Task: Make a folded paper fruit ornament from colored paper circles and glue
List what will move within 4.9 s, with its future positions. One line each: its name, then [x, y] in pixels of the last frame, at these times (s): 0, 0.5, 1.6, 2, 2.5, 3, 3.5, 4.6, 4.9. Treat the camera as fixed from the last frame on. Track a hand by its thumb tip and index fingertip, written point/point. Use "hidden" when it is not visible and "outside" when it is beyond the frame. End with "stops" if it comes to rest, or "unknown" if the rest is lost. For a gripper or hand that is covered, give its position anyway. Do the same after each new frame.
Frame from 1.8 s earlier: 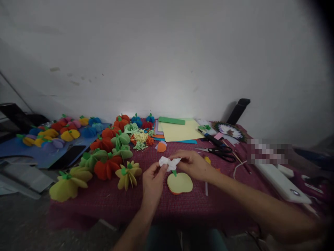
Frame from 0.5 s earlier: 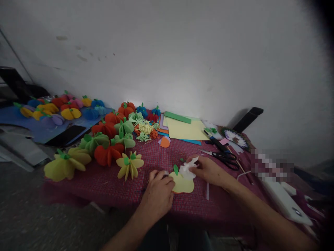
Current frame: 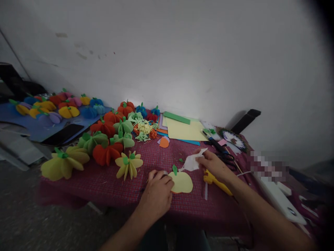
crumpled white tissue: [193, 162] [195, 160] [192, 172] [192, 183] [187, 166] [175, 174] [185, 166] [180, 173] [177, 172]
left hand: [171, 191]/[176, 188] [170, 191]/[178, 186] [183, 175]/[190, 170] [179, 184]/[183, 184] [177, 186]/[180, 187] stops
right hand: [195, 159]/[194, 157] [196, 166]/[194, 158] [194, 169]/[194, 164] [192, 175]/[186, 177] [190, 167]/[185, 167] [179, 171]/[176, 171] [187, 166]/[184, 168] [180, 170]/[178, 171] [180, 172]/[178, 175]

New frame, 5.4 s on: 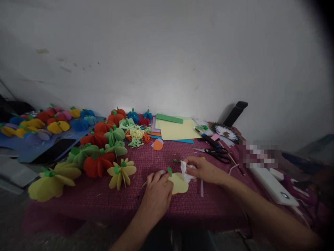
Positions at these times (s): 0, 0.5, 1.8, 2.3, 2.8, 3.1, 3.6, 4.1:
crumpled white tissue: [186, 172] [184, 180] [171, 178] [175, 176] [173, 176] [178, 171] [179, 171] [174, 176]
right hand: [186, 171]/[183, 169] [183, 179]/[181, 178] [173, 176]/[172, 180] [176, 174]/[172, 178] [174, 176]/[170, 175] [178, 169]/[173, 166] [175, 170]/[171, 170] [174, 176]/[172, 181]

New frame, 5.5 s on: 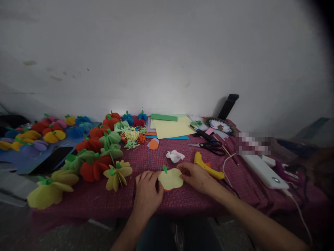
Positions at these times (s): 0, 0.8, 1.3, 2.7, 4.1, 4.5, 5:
yellow and orange paper fruit: [171, 179] [170, 181] [170, 181] [167, 173] [158, 172] [163, 180] [166, 169]
left hand: [159, 182]/[163, 174] [160, 183]/[166, 174] [160, 181]/[164, 177] [155, 178]/[160, 176] [155, 179]/[159, 176] [157, 182]/[159, 186] [155, 179]/[152, 165]
right hand: [182, 175]/[176, 170] [178, 174]/[175, 167] [179, 177]/[176, 168] [173, 176]/[171, 165] [162, 190]/[155, 180] [168, 177]/[165, 168] [171, 167]/[171, 171]

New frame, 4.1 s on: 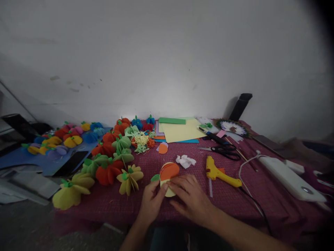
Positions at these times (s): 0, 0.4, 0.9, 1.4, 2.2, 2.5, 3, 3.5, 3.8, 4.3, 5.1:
yellow and orange paper fruit: [169, 178] [174, 186] [177, 175] [176, 175] [172, 175] [173, 176] [173, 177] [172, 176] [173, 175] [173, 177] [178, 180]
left hand: [167, 184]/[170, 182] [169, 188]/[171, 192] [166, 184]/[163, 171] [167, 184]/[164, 169] [164, 182]/[164, 182] [164, 181]/[164, 181] [165, 182]/[164, 182] [164, 182]/[164, 182] [165, 183]/[165, 182] [164, 183]/[164, 182] [166, 185]/[165, 178]
right hand: [174, 197]/[167, 186] [180, 184]/[176, 174] [183, 173]/[183, 177] [182, 174]/[180, 176] [187, 176]/[180, 167] [187, 177]/[185, 165] [189, 175]/[188, 166] [186, 181]/[181, 175] [184, 187]/[180, 171] [184, 192]/[179, 173] [184, 171]/[180, 173]

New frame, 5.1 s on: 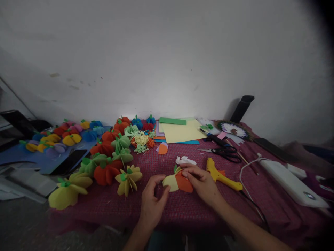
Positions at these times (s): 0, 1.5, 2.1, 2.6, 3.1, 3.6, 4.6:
yellow and orange paper fruit: [177, 182] [174, 191] [180, 196] [178, 198] [179, 196] stops
left hand: [166, 186]/[164, 179] [175, 181]/[174, 186] [177, 185]/[179, 182] [165, 189]/[164, 176] [190, 218]/[186, 198] [189, 216]/[186, 198] [188, 214]/[182, 191]
right hand: [184, 173]/[180, 174] [178, 182]/[176, 182] [181, 181]/[182, 186] [179, 183]/[177, 183] [186, 187]/[177, 183] [187, 195]/[177, 187] [192, 194]/[182, 185]

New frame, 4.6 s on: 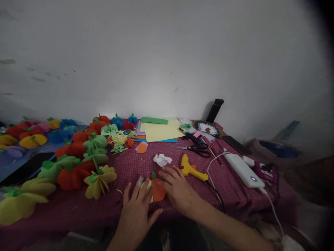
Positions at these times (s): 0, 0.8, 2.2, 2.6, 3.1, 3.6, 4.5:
left hand: [159, 207]/[156, 187] [146, 200]/[145, 183] [148, 206]/[154, 196] [141, 197]/[149, 188] [136, 186]/[141, 178] unknown
right hand: [163, 188]/[155, 181] [164, 192]/[160, 182] [198, 177]/[189, 165] [195, 148]/[193, 149] [192, 122]/[193, 125] [181, 125]/[180, 124] [167, 147]/[162, 141]

